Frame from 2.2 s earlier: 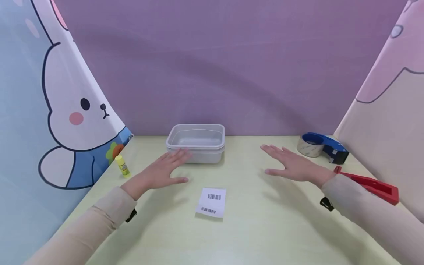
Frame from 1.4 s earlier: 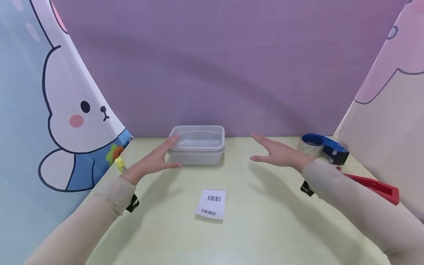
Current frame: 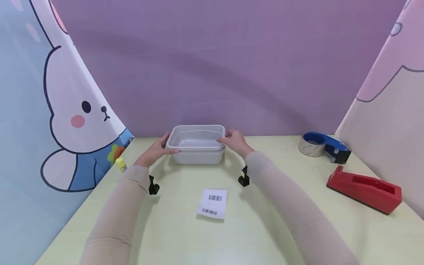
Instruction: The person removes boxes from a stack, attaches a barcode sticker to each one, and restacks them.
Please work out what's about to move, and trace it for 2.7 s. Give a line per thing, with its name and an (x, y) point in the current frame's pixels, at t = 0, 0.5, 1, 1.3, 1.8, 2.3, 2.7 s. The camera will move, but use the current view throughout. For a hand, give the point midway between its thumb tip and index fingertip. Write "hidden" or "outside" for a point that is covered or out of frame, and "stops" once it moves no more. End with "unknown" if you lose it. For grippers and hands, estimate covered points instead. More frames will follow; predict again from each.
white plastic box: (196, 139) (196, 139) (196, 139) (196, 138) (194, 134) (200, 128) (212, 123)
left hand: (172, 140) (174, 143) (175, 145) (175, 149) (173, 147) stops
right hand: (219, 137) (220, 138) (221, 137) (223, 137) (221, 131) (227, 124) (240, 119)

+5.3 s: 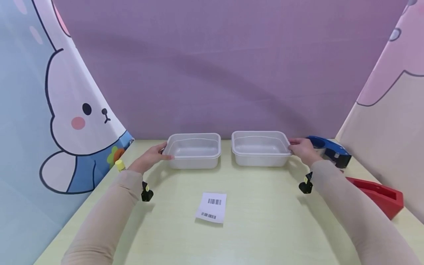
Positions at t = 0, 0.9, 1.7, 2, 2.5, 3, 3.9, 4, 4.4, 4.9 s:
barcode sticker: (214, 201) (214, 201) (214, 201) (214, 201) (214, 201) (215, 202) (228, 203) (229, 202) (230, 198) (234, 194)
barcode sticker: (209, 216) (209, 216) (209, 216) (209, 216) (209, 216) (209, 216) (217, 189) (217, 187) stops
white sticker backing sheet: (211, 208) (211, 208) (211, 208) (211, 208) (211, 208) (213, 208) (222, 197) (223, 196) (225, 192) (226, 191)
left hand: (169, 149) (165, 145) (189, 156) (201, 169) (213, 192) (216, 200) (219, 191) (220, 189) (221, 184) (222, 185)
right hand: (287, 144) (293, 136) (278, 134) (270, 139) (255, 158) (237, 180) (230, 189) (230, 187) (231, 183) (233, 181)

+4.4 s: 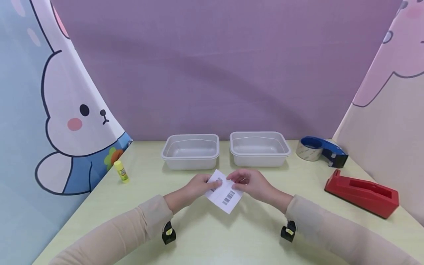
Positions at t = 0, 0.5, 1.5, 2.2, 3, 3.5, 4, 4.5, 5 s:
barcode sticker: (229, 197) (233, 193) (230, 185) (227, 179) (214, 175) (196, 171) (190, 168) (188, 165) (188, 165)
barcode sticker: (217, 183) (217, 184) (213, 193) (216, 216) (216, 216) (216, 216) (216, 216) hidden hidden
white sticker backing sheet: (223, 191) (225, 190) (222, 204) (224, 223) stops
left hand: (220, 184) (220, 185) (217, 196) (212, 183) (204, 179) (187, 171) (181, 169) (180, 165) (179, 165)
right hand: (229, 183) (232, 180) (238, 174) (235, 172) (223, 172) (205, 169) (197, 166) (195, 162) (196, 161)

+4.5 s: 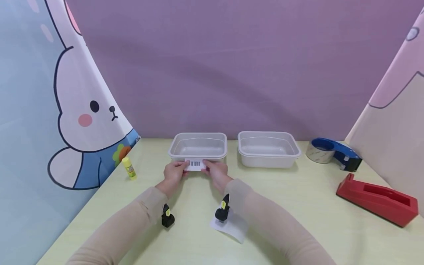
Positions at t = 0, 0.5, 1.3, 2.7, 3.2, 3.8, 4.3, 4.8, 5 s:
left hand: (187, 164) (186, 164) (186, 164) (196, 166) (200, 164) (202, 165) (201, 168) (193, 165) (191, 166)

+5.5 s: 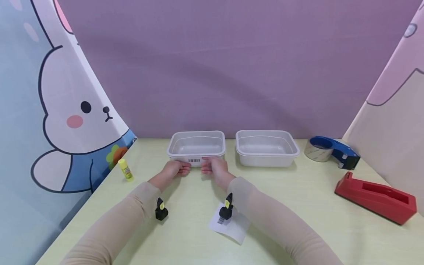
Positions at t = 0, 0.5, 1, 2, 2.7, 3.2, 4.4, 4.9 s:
barcode sticker: (221, 219) (221, 219) (221, 219) (221, 218) (224, 202) (228, 199) (229, 212) (228, 213)
white sticker backing sheet: (230, 225) (230, 225) (230, 225) (230, 222) (232, 206) (233, 204) (232, 216) (232, 218)
left hand: (187, 166) (186, 168) (203, 188) (219, 213) (221, 196) (224, 192) (227, 198) (224, 200)
right hand: (203, 159) (204, 161) (217, 180) (232, 208) (233, 198) (232, 193) (229, 202) (231, 204)

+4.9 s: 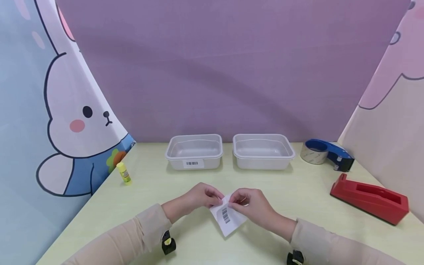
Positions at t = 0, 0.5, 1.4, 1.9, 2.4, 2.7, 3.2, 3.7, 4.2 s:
barcode sticker: (225, 214) (225, 216) (238, 193) (252, 180) (261, 173) (264, 170) (264, 167) stops
white sticker backing sheet: (229, 219) (228, 222) (221, 223) stops
left hand: (222, 202) (219, 207) (215, 207) (240, 185) (249, 176) (252, 171) (254, 170) (254, 168) (257, 167)
right hand: (227, 205) (231, 206) (248, 193) (261, 185) (268, 179) (270, 172) (271, 169) (271, 166) (269, 166)

